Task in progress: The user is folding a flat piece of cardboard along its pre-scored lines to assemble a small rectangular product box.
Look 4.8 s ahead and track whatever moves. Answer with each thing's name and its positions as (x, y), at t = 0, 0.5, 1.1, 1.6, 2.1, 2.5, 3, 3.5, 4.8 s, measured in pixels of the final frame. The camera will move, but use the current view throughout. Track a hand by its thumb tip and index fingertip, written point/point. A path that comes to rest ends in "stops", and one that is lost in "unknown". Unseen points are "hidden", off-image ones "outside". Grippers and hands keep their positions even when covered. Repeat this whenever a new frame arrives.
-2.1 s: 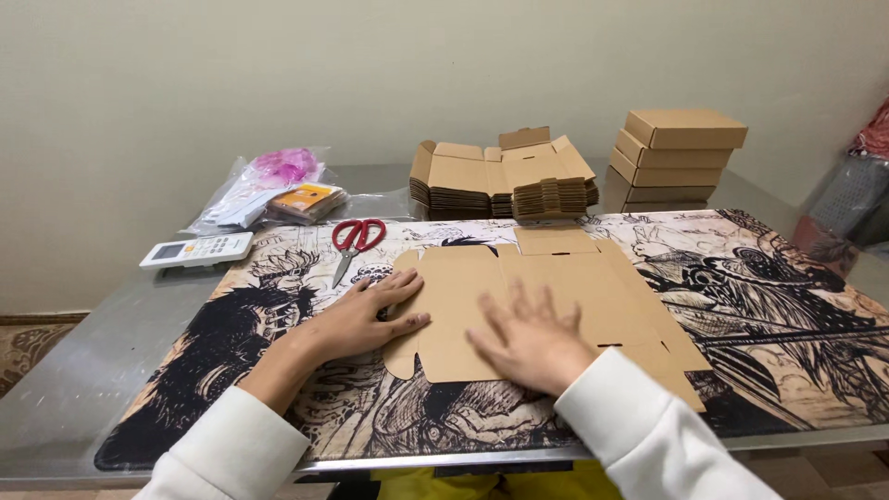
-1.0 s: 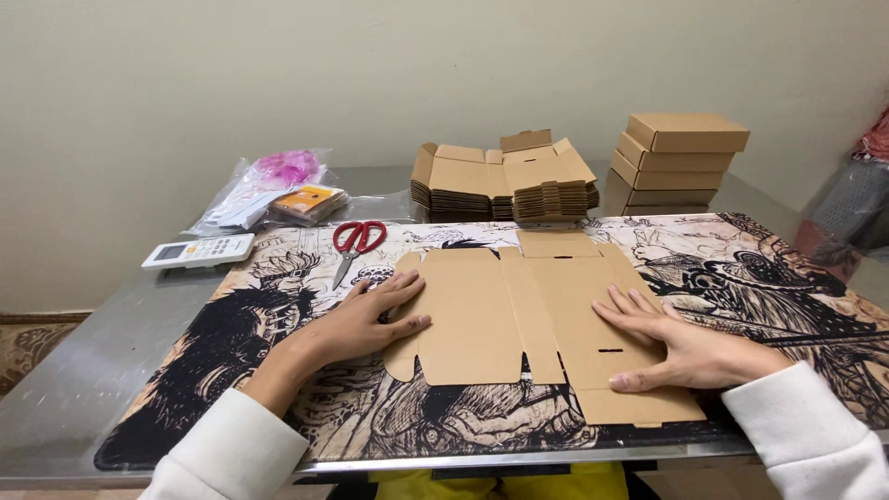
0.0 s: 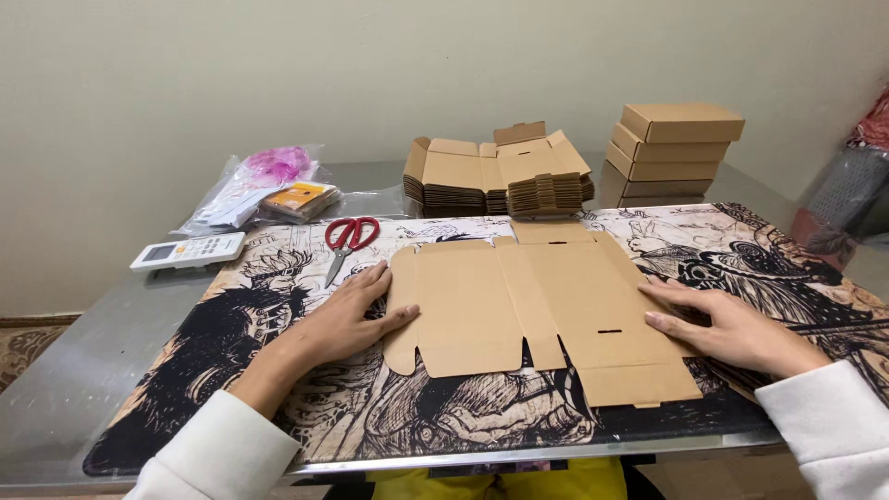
flat brown cardboard box blank: (526, 300) (527, 302) (513, 350) (537, 352) (471, 206) (488, 89) (490, 132) (484, 141) (483, 138)
left hand: (415, 312)/(389, 267) (418, 320)/(431, 288) (392, 495)/(396, 367) (334, 405)/(362, 369) (335, 87)/(336, 101) (377, 160)/(429, 183) (484, 203)/(476, 210) (443, 203)/(438, 207) (449, 203)/(452, 209)
right hand: (652, 322)/(636, 288) (674, 330)/(644, 294) (686, 487)/(653, 368) (760, 376)/(721, 360) (619, 193)/(615, 188) (546, 197)/(556, 196) (531, 212)/(537, 212) (551, 205)/(545, 221) (570, 198)/(566, 215)

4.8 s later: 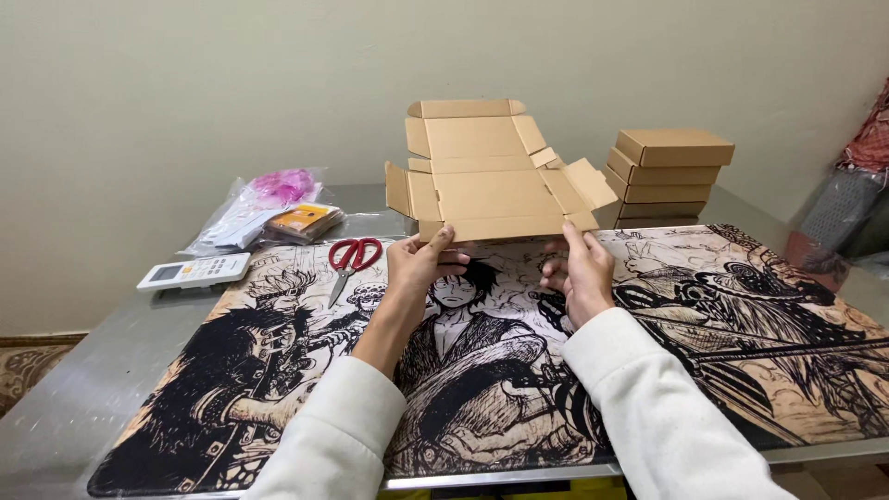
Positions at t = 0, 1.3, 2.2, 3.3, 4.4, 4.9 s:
flat brown cardboard box blank: (482, 165) (494, 168) (550, 160) (512, 180) (520, 141) (511, 139)
left hand: (449, 227)/(452, 232) (457, 230)/(460, 233) (489, 239)/(490, 245) (463, 243)/(456, 247) (483, 247)/(471, 235) (468, 236)/(459, 240)
right hand: (566, 222)/(562, 239) (570, 224)/(566, 244) (632, 248)/(623, 272) (586, 224)/(583, 244) (594, 212)/(593, 236) (581, 216)/(580, 236)

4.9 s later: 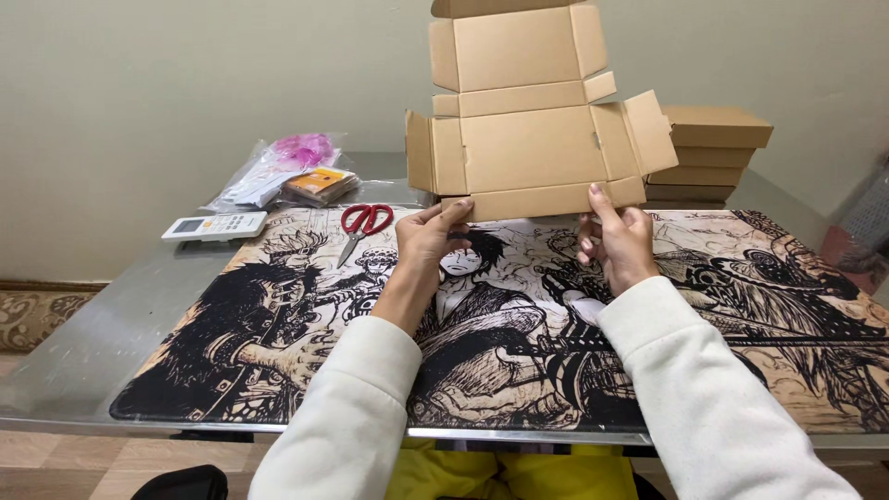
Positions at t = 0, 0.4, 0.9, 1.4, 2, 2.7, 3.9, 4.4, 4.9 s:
flat brown cardboard box blank: (522, 103) (519, 104) (530, 101) (527, 96) (520, 119) (513, 131) (522, 133) (524, 119) (530, 114)
left hand: (473, 201)/(464, 205) (470, 200)/(463, 207) (483, 210)/(472, 207) (477, 213)/(466, 209) (492, 210)/(481, 216) (484, 205)/(477, 222) (491, 202)/(486, 217) (500, 209)/(489, 222) (500, 207)/(488, 219)
right hand: (589, 186)/(588, 207) (587, 187)/(586, 208) (599, 182)/(598, 207) (595, 182)/(601, 207) (601, 183)/(595, 206) (604, 189)/(600, 210) (587, 198)/(592, 210) (587, 191)/(589, 198) (575, 198)/(583, 201)

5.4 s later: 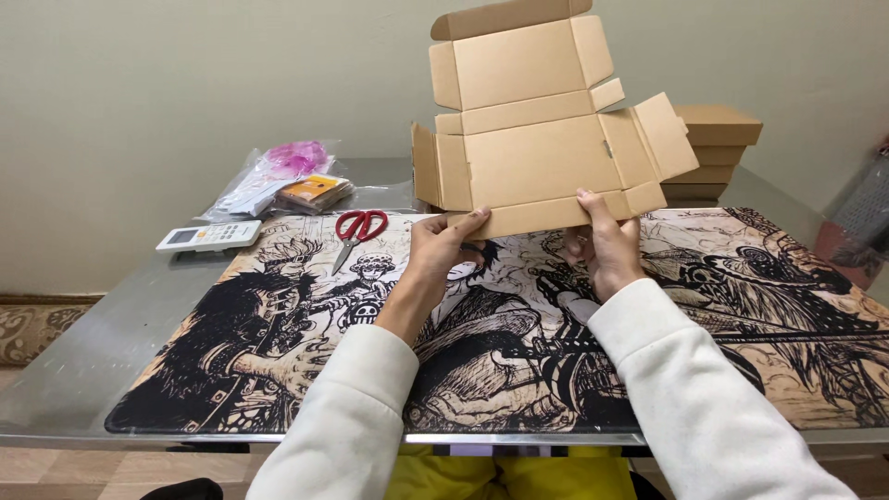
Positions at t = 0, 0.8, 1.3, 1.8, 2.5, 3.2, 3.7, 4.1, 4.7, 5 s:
flat brown cardboard box blank: (528, 115) (530, 111) (534, 112) (532, 115) (534, 128) (521, 118) (493, 108) (492, 104) (485, 131) (485, 120)
left hand: (489, 211)/(482, 227) (486, 205)/(475, 225) (492, 210)/(474, 217) (494, 212)/(477, 220) (508, 197)/(501, 211) (484, 215)/(470, 215) (496, 214)/(478, 215) (494, 217)/(489, 228) (477, 215)/(477, 220) (476, 219)/(474, 219)
right hand: (578, 191)/(589, 193) (545, 213)/(552, 216) (544, 221)/(551, 218) (523, 230)/(527, 234) (539, 227)/(548, 220) (516, 239)/(529, 236) (538, 212)/(543, 220) (557, 201)/(557, 213) (567, 195)/(563, 209) (568, 193)/(564, 208)

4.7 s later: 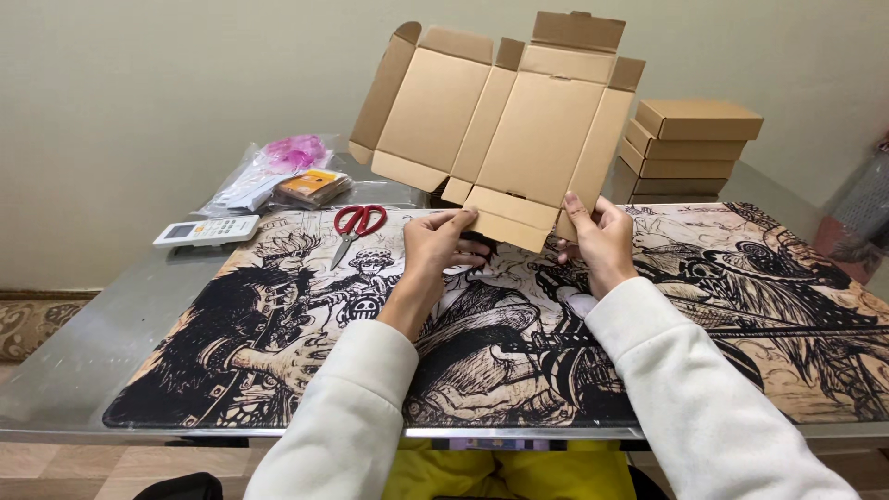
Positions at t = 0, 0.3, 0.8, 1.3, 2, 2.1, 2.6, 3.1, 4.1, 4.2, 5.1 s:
flat brown cardboard box blank: (485, 125) (486, 114) (489, 101) (487, 109) (467, 129) (463, 135) (463, 136) (446, 149) (451, 187) (446, 190) (438, 180)
left hand: (477, 210)/(477, 215) (475, 214)/(474, 214) (475, 208)/(472, 207) (475, 205)/(474, 206) (512, 224)/(504, 228) (515, 222)/(506, 225) (517, 222)/(508, 230) (531, 232)/(499, 215) (523, 206)/(508, 225) (518, 208)/(501, 224) (469, 196)/(453, 207)
right hand: (568, 190)/(564, 204) (569, 188)/(565, 203) (570, 186)/(565, 203) (573, 185)/(566, 200) (572, 185)/(572, 193) (566, 188)/(569, 191) (564, 189)/(569, 190) (556, 191)/(562, 192) (543, 210)/(537, 214) (536, 210)/(530, 216) (521, 221)/(521, 222)

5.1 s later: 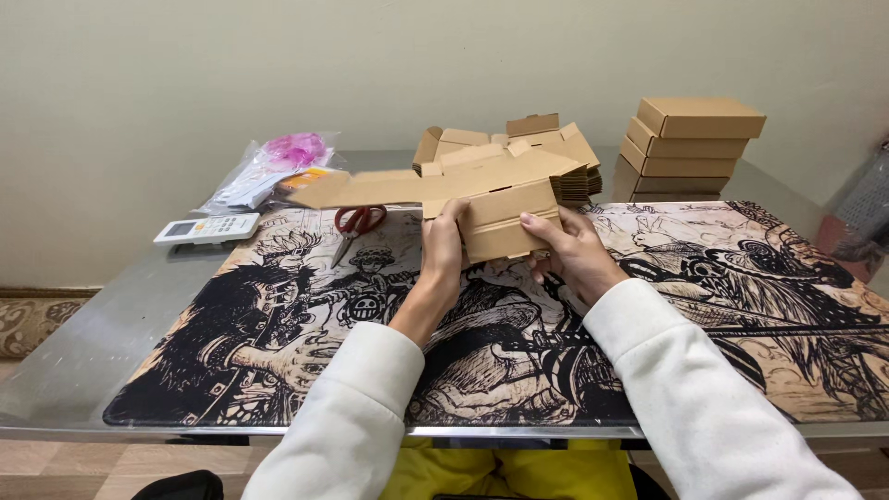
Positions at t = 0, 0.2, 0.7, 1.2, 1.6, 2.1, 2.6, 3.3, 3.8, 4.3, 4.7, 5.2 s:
flat brown cardboard box blank: (438, 178) (428, 159) (442, 132) (447, 146) (464, 142) (446, 125) (453, 133) (451, 131) (457, 130) (452, 142) stops
left hand: (469, 193)/(453, 205) (476, 186)/(466, 194) (497, 196)/(481, 193) (482, 190)/(457, 180) (505, 207)/(484, 205) (482, 189)/(454, 175) (496, 197)/(462, 186) (500, 219)/(473, 210) (503, 201)/(477, 201) (510, 208)/(479, 203) (515, 213)/(480, 203) (494, 218)/(467, 210)
right hand: (522, 219)/(521, 220) (520, 217)/(517, 219) (542, 203)/(540, 198) (519, 225)/(531, 212) (532, 211)/(557, 201) (535, 202)/(551, 212) (543, 199)/(568, 204) (532, 211)/(550, 208) (525, 216)/(540, 214) (522, 215)/(537, 213) (515, 215)/(538, 204) (527, 217)/(548, 204)

